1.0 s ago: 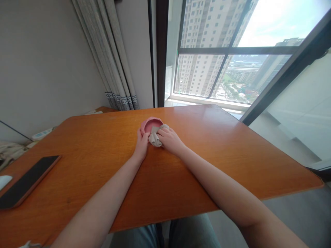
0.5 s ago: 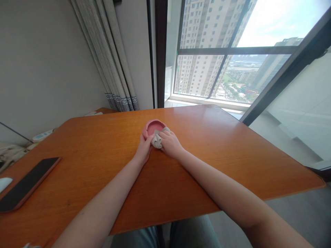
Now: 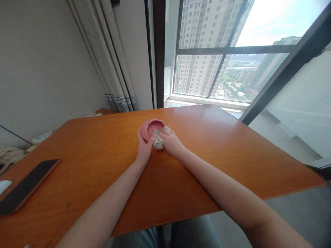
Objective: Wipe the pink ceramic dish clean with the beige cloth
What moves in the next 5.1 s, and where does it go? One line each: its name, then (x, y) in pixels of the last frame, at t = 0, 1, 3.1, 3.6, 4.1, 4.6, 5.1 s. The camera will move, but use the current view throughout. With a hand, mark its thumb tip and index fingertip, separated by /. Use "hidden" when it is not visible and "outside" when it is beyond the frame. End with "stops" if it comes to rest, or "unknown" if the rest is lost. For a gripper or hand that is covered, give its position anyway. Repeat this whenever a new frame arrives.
right hand: (158, 141)/(158, 142) (160, 141)/(160, 143) (155, 146)/(148, 136) (161, 141)/(158, 138) (158, 143)/(152, 134) (161, 142)/(158, 140) (161, 141)/(159, 138)

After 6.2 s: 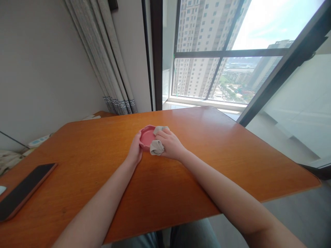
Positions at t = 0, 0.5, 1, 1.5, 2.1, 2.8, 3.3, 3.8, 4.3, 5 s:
pink ceramic dish: (149, 137) (151, 132) (144, 134) (146, 138) (146, 136) (141, 132) (155, 138) (156, 133) (147, 134) (152, 133)
beige cloth: (158, 143) (157, 140) (151, 144) (156, 145) (155, 144) (154, 137) (169, 132) (171, 131) (163, 135) (168, 133)
left hand: (141, 131)/(146, 128) (143, 131)/(149, 129) (139, 132)/(145, 130) (143, 132)/(145, 129) (144, 133)/(147, 131) (135, 129)/(145, 128) (150, 135)/(152, 131) (145, 131)/(151, 129) (144, 133)/(146, 129) (143, 130)/(151, 128)
right hand: (153, 151)/(155, 144) (155, 145)/(155, 141) (151, 149)/(146, 142) (156, 144)/(154, 146) (155, 146)/(149, 145) (149, 145)/(151, 129) (164, 131)/(162, 129) (163, 131)/(162, 127) (158, 133)/(158, 128) (160, 131)/(159, 126)

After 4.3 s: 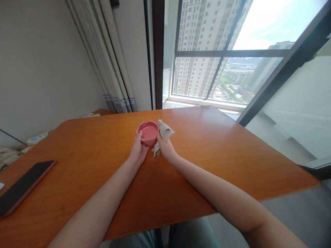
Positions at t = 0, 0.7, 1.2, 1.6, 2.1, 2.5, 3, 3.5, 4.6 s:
pink ceramic dish: (148, 133) (153, 131) (154, 131) (157, 139) (158, 140) (155, 136) (150, 134) stops
beige cloth: (164, 134) (169, 132) (169, 130) (168, 129) (166, 129) (169, 129) (165, 133) hidden (162, 141)
left hand: (145, 131)/(146, 128) (143, 128)/(151, 126) (149, 132)/(149, 127) (150, 132)/(153, 132) (152, 132)/(155, 131) (147, 130)/(154, 131) (147, 131)/(148, 128) (144, 131)/(145, 128) (141, 132)/(143, 129)
right hand: (158, 131)/(159, 126) (161, 130)/(160, 124) (164, 126)/(160, 127) unknown

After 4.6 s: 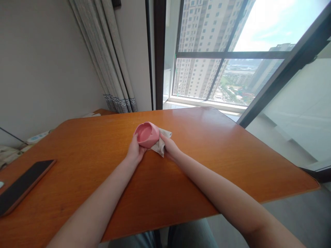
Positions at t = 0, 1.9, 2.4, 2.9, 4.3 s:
pink ceramic dish: (147, 135) (154, 134) (154, 135) (154, 136) (193, 128)
beige cloth: (161, 141) (168, 137) (154, 150) (153, 154) (153, 154)
left hand: (140, 132)/(143, 129) (151, 135)/(147, 132) unknown
right hand: (159, 133)/(156, 131) (165, 128)/(163, 128) (154, 137)/(154, 140) (159, 131)/(160, 125) (202, 118)/(204, 115)

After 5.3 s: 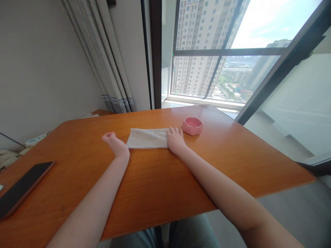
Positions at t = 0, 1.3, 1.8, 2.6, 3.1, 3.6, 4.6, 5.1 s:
beige cloth: (151, 138) (152, 142) (150, 143) (146, 139) (151, 142) (152, 143) (207, 149) (210, 148)
left hand: (115, 134)/(115, 134) (142, 140)/(138, 134) (136, 138)/(129, 131) (134, 131)/(128, 119) (158, 146)/(164, 137) (165, 153)/(167, 143) (156, 143)/(151, 150) (152, 146)/(155, 145)
right hand: (169, 138)/(166, 131) (160, 141)/(161, 133) (165, 140)/(166, 133) (156, 143)/(162, 135) (161, 142)/(158, 136) (169, 135)/(166, 132) (199, 146)/(204, 149) (150, 146)/(142, 142)

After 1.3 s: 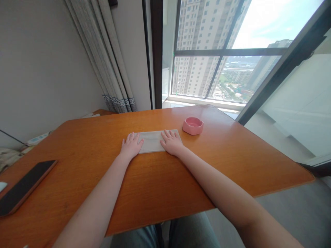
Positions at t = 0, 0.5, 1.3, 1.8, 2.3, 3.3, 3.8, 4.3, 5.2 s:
beige cloth: (152, 142) (151, 142) (147, 138) (152, 142) (153, 142) (207, 149) (210, 148) stops
left hand: (143, 139)/(138, 134) (136, 137)/(130, 131) (134, 131)/(129, 119) (159, 145)/(164, 137) (166, 152)/(167, 142) (157, 143)/(152, 149) (152, 146)/(156, 145) (152, 146)/(155, 144) (155, 141)/(155, 145)
right hand: (160, 141)/(162, 133) (165, 139)/(167, 133) (157, 143)/(162, 134) (162, 142)/(159, 135) (169, 134)/(167, 132) (199, 146)/(204, 148) (150, 145)/(143, 142) (150, 144)/(144, 143) (177, 124)/(177, 116)

